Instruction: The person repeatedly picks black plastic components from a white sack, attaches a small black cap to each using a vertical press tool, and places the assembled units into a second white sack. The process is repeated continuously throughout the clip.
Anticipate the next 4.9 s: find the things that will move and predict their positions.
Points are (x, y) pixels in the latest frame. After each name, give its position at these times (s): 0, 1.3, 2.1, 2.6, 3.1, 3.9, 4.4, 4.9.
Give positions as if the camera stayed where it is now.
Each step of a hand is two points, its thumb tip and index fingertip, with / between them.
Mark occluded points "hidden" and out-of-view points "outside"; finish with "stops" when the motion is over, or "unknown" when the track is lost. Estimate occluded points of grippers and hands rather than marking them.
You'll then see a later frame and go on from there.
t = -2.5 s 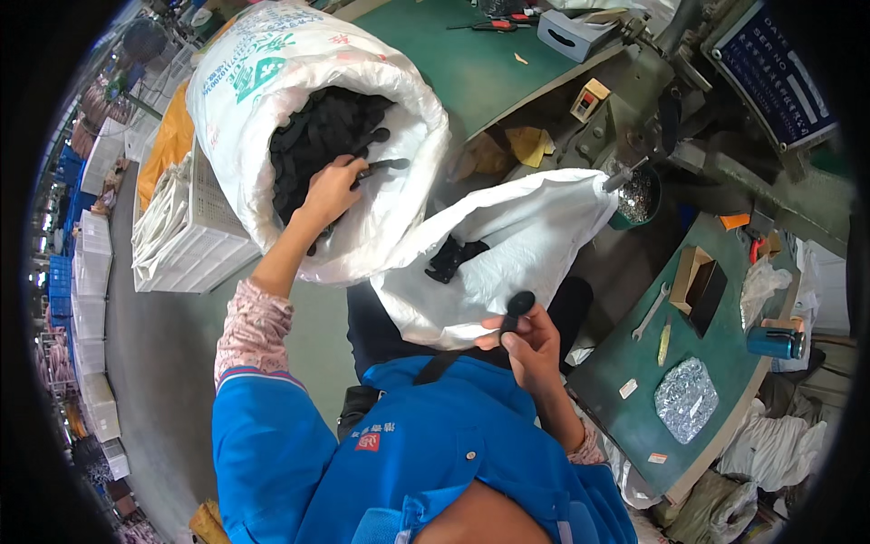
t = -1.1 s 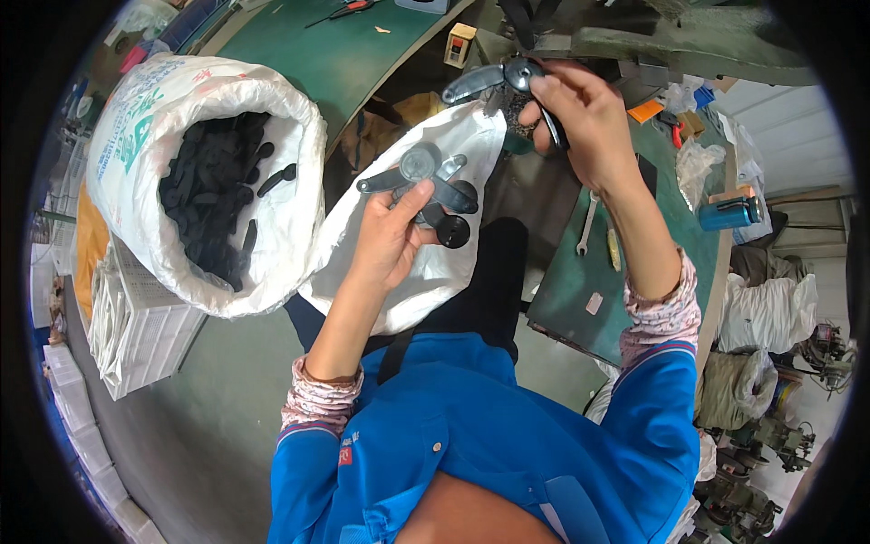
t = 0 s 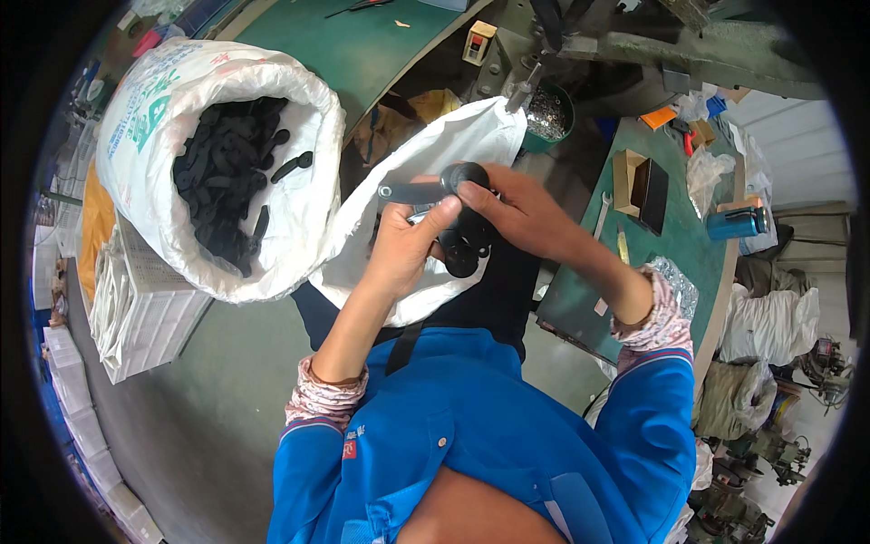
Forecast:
bunch of black plastic arms: (455, 238) (460, 214) (425, 180) (433, 188) (470, 217) (436, 193) (389, 178) (475, 147)
black plastic hinge piece: (462, 181) (543, 78) (534, 94) (590, 138) hidden hidden hidden hidden
black plastic hinge piece: hidden hidden hidden hidden (497, 173) (527, 89) (517, 82) hidden
left hand: (450, 201)/(452, 193) (430, 185)/(455, 175) (412, 185)/(397, 161) (416, 178)/(413, 164) (449, 185)/(463, 174) (428, 189)/(436, 172) (377, 175)/(382, 155) (452, 146)/(466, 125)
right hand: (472, 182)/(463, 174) (556, 75)/(539, 69) (566, 98)/(549, 96) (554, 149)/(546, 107) (525, 192)/(520, 150) (554, 105)/(540, 98) (554, 110)/(534, 102) (538, 173)/(521, 169)

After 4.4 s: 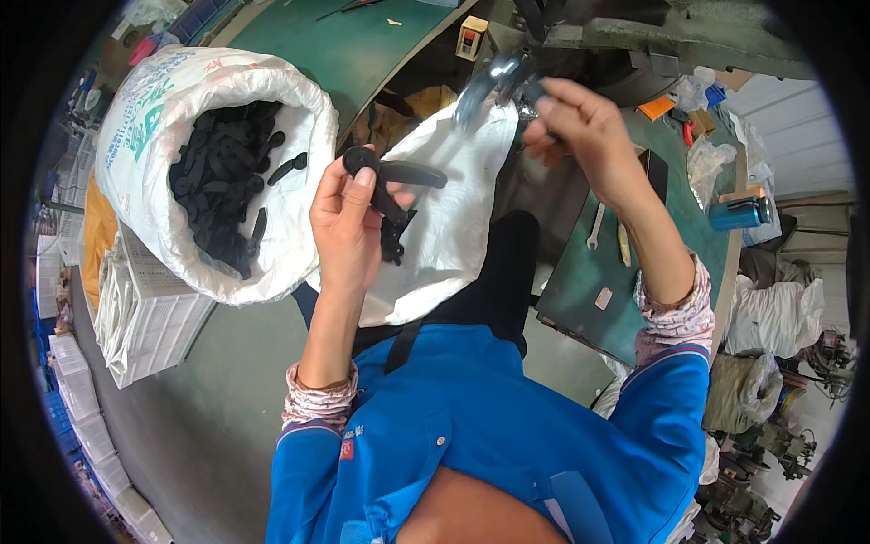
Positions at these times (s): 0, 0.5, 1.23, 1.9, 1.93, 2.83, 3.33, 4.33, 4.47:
bunch of black plastic arms: (381, 177) (465, 142) (511, 85) (541, 63) (537, 63) hidden hidden hidden hidden
bunch of black plastic arms: hidden hidden hidden hidden hidden hidden (274, 142) (262, 190) (255, 197)
black plastic hinge piece: hidden hidden hidden hidden hidden hidden hidden (266, 102) (294, 94)
left hand: (367, 174)/(372, 154) (441, 142)/(456, 120) (490, 63)/(497, 74) (238, 143)/(182, 158) (240, 144)/(183, 159) (255, 165)/(248, 122) (256, 159)/(247, 129) (268, 200)/(271, 173) (261, 195)/(263, 179)
right hand: (543, 102)/(524, 94) (530, 166)/(513, 163) (539, 96)/(524, 117) (567, 77)/(542, 93) (559, 82)/(537, 99) (421, 275)/(410, 274) (434, 284)/(423, 282) (264, 122)/(259, 115) (302, 185)/(266, 181)

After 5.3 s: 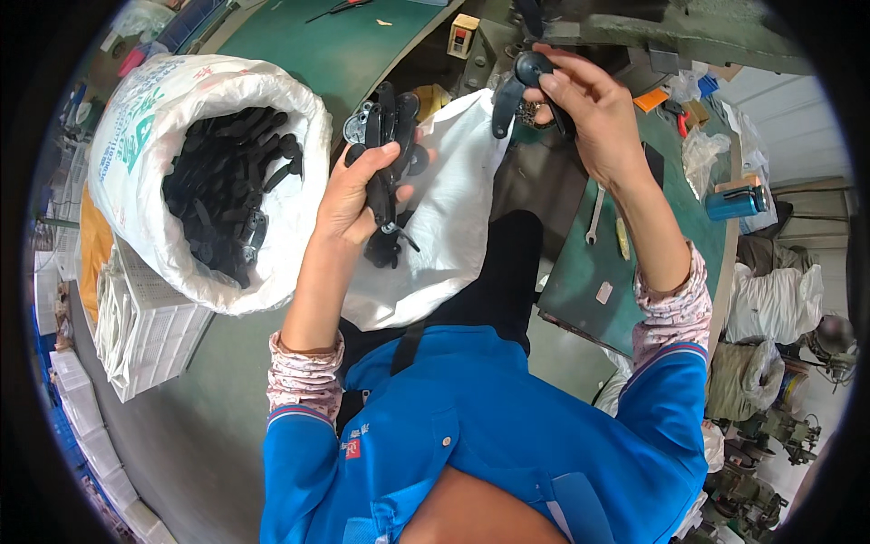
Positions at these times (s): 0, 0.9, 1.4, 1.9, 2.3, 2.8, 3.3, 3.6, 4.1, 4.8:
bunch of black plastic arms: (385, 143) (389, 155) (380, 157) (384, 153) (406, 149) (393, 152) (399, 179) (396, 178) (407, 182) (403, 166)
black plastic hinge piece: (530, 73) (519, 76) (496, 101) hidden hidden hidden hidden hidden hidden hidden
black plastic hinge piece: hidden hidden hidden (509, 137) (513, 56) (508, 76) hidden hidden hidden hidden
black plastic hinge piece: hidden hidden hidden hidden hidden hidden hidden (495, 229) (530, 105) (517, 75)
left hand: (392, 145)/(403, 125) (402, 157)/(409, 140) (391, 143)/(393, 137) (390, 139)/(390, 132) (418, 145)/(416, 136) (405, 151)/(401, 147) (408, 182)/(405, 174) (404, 167)/(417, 168) (426, 186)/(423, 179) (413, 170)/(422, 149)
right hand: (543, 77)/(532, 62) (545, 81)/(532, 84) (494, 113)/(472, 106) (525, 145)/(517, 119) (527, 64)/(514, 54) (532, 83)/(524, 87) (480, 179)/(445, 172) (499, 243)/(477, 216) (545, 122)/(538, 90) (535, 86)/(523, 63)

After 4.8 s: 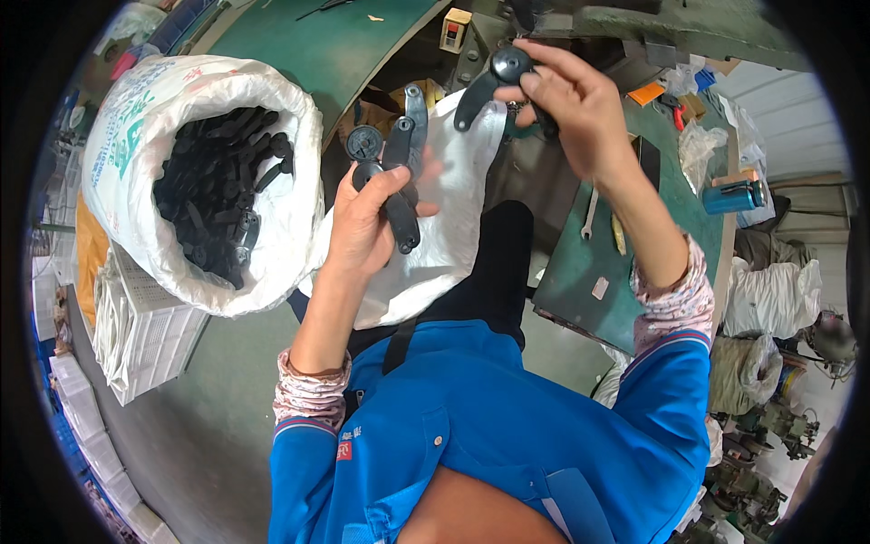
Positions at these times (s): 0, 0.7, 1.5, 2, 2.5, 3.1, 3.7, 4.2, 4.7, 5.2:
bunch of black plastic arms: (393, 163) (403, 163) (399, 167) (395, 162) (363, 181) (414, 203) (437, 187) (435, 186) (431, 173) (410, 178)
black plastic hinge piece: (508, 68) (496, 127) (520, 65) (509, 72) (512, 58) hidden hidden hidden hidden hidden
black plastic hinge piece: hidden hidden hidden hidden hidden (491, 227) (491, 144) (515, 95) (504, 74) (508, 57)
left hand: (403, 167)/(413, 145) (427, 170)/(414, 147) (409, 169)/(402, 155) (393, 154)/(403, 148) (362, 172)/(368, 166) (406, 176)/(423, 180) (454, 176)/(457, 161) (460, 183)/(459, 174) (430, 168)/(435, 168) (417, 172)/(419, 174)
right hand: (527, 80)/(514, 56) (520, 146)/(514, 106) (533, 76)/(523, 51) (527, 79)/(515, 68) (535, 86)/(525, 75) (487, 237)/(453, 230) (505, 149)/(488, 146) (526, 100)/(511, 75) (521, 77)/(510, 66) (518, 96)/(510, 87)

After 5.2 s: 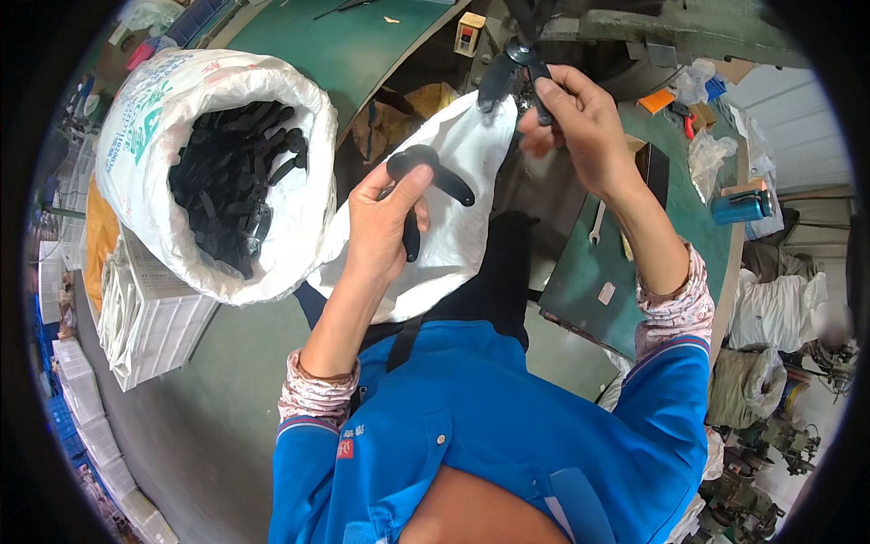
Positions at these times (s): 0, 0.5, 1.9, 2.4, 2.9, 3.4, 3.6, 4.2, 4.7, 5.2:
black plastic hinge piece: hidden (446, 237) (419, 221) (435, 239) (432, 250) (424, 254) (410, 267) (435, 257) (418, 262) (402, 249)
bunch of black plastic arms: hidden hidden hidden hidden hidden hidden hidden (225, 162) (226, 164) (273, 181)
left hand: (426, 171)/(427, 174) (462, 164)/(463, 166) (400, 168)/(421, 158) (228, 206)/(217, 170) (230, 209)/(222, 183) (252, 204)/(243, 170) (263, 179)/(256, 141) (204, 146)/(204, 145) (188, 164)/(194, 148) (240, 166)/(254, 153)
right hand: (524, 99)/(517, 91) (525, 114)/(510, 96) (421, 241)/(423, 242) (439, 271)/(438, 270) (436, 280)/(436, 280) (428, 285)/(424, 280) (417, 296)/(413, 288) (428, 288)/(430, 277) (421, 272)/(412, 265) (417, 249)/(392, 234)

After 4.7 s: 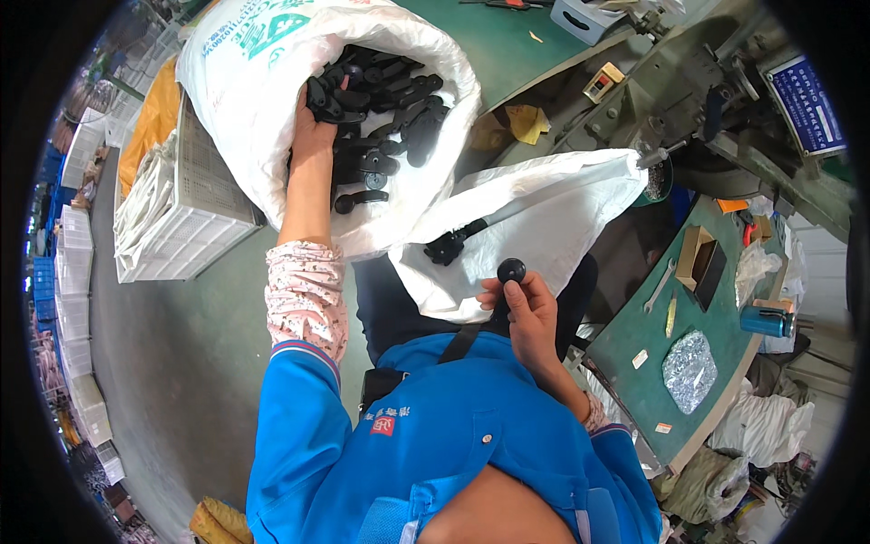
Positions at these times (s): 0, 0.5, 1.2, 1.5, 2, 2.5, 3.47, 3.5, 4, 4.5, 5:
black plastic hinge piece: (510, 276) (510, 260) (661, 201) (674, 147) (659, 151) (649, 158) hidden hidden hidden hidden hidden
bunch of black plastic arms: (334, 99) (391, 138) (538, 200) (553, 202) (555, 213) (556, 224) (556, 227) (555, 227) (557, 223) (551, 213) (540, 195)
black plastic hinge piece: hidden hidden hidden hidden hidden hidden (601, 215) (605, 211) (628, 202) (670, 129) (658, 149)
left hand: (296, 81)/(306, 69) (364, 108)/(383, 103) (528, 155)/(547, 160) (543, 160)/(559, 168) (550, 172)/(565, 180) (549, 190)/(569, 192) (555, 189)/(565, 185) (554, 188)/(564, 184) (552, 184)/(561, 178) (544, 172)/(554, 170) (526, 148)/(536, 150)
right hand: (510, 287)/(501, 277) (520, 265)/(511, 244) (671, 222)/(673, 195) (686, 160)/(674, 142) (674, 165)/(662, 156) (666, 175)/(651, 164) (618, 221)/(617, 208) (621, 221)/(619, 209) (643, 215)/(637, 200) (687, 142)/(672, 135) (675, 166)/(663, 156)

